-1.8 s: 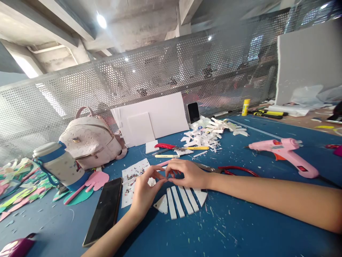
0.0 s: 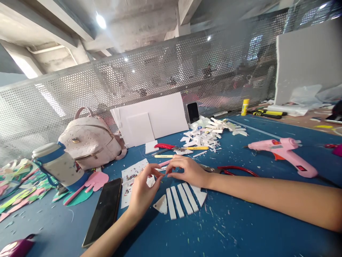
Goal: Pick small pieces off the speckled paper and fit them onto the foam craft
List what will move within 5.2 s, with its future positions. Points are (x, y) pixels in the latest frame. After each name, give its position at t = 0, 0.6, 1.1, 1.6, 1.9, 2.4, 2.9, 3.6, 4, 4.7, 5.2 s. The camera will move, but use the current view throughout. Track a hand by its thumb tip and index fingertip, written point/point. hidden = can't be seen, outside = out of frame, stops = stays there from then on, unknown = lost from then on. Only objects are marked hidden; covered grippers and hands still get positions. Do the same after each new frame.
left hand: (161, 176)/(161, 169) (159, 180)/(160, 182) (159, 175)/(158, 177) (160, 177)/(157, 174) (160, 178)/(158, 174) (160, 178)/(158, 174) (161, 179)/(160, 174) (161, 178)/(158, 172) stops

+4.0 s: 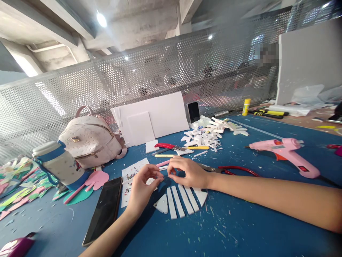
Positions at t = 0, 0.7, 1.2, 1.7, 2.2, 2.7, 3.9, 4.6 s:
tiny metal piece: (163, 178) (165, 179) (163, 178) (162, 178) (162, 177) (166, 178) (180, 199) (165, 179)
left hand: (162, 177)/(159, 171) (165, 179)/(160, 172) (162, 177)/(158, 171) (162, 177)/(159, 171) (161, 177)/(159, 171) (163, 180)/(164, 176) (173, 198)/(179, 195) (161, 178)/(163, 171)
right hand: (171, 176)/(172, 177) (171, 177)/(172, 177) (172, 175)/(173, 176) (172, 175)/(173, 176) (172, 175)/(173, 176) (171, 177)/(171, 178) (174, 166)/(173, 166) (171, 157)/(174, 160)

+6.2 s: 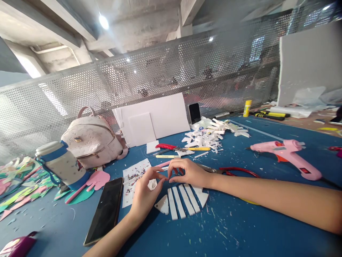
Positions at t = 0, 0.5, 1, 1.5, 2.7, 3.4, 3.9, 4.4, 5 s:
left hand: (163, 179)/(163, 172) (162, 181)/(163, 181) stops
right hand: (168, 182)/(170, 178) (170, 172)/(169, 174) (171, 173)/(170, 175) (173, 176)/(172, 178) stops

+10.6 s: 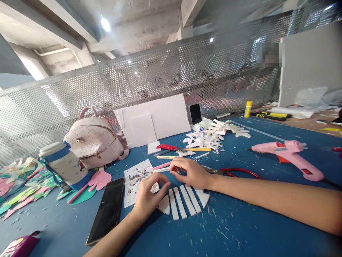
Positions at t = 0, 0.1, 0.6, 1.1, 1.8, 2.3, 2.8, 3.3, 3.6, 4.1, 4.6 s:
right hand: (174, 172)/(173, 174) (174, 172)/(173, 174) (175, 170)/(174, 174) (177, 169)/(173, 171) (172, 166)/(172, 168) (172, 166)/(177, 172) (173, 164)/(175, 167) (172, 164)/(173, 165) (173, 163)/(174, 167) (174, 161)/(177, 166) (176, 159)/(174, 161)

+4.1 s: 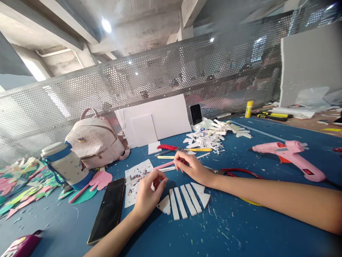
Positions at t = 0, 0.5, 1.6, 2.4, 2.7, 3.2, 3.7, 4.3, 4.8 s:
tiny metal piece: (167, 179) (167, 179) (170, 181) (177, 192) (173, 189) (171, 181) (170, 179) hidden hidden
left hand: (165, 178)/(165, 183) (165, 178)/(165, 183) (168, 181)/(169, 183) (172, 189)/(174, 194) (170, 184)/(172, 190) (168, 181)/(170, 185) (168, 180)/(169, 184) (136, 165)/(136, 168) (139, 171)/(142, 172)
right hand: (175, 161)/(178, 166) (176, 159)/(175, 161) (171, 188)/(170, 186) (172, 166)/(172, 169) (177, 157)/(175, 160) (172, 176)/(169, 177) (172, 175)/(172, 176) (172, 171)/(173, 174) (172, 171)/(173, 174)

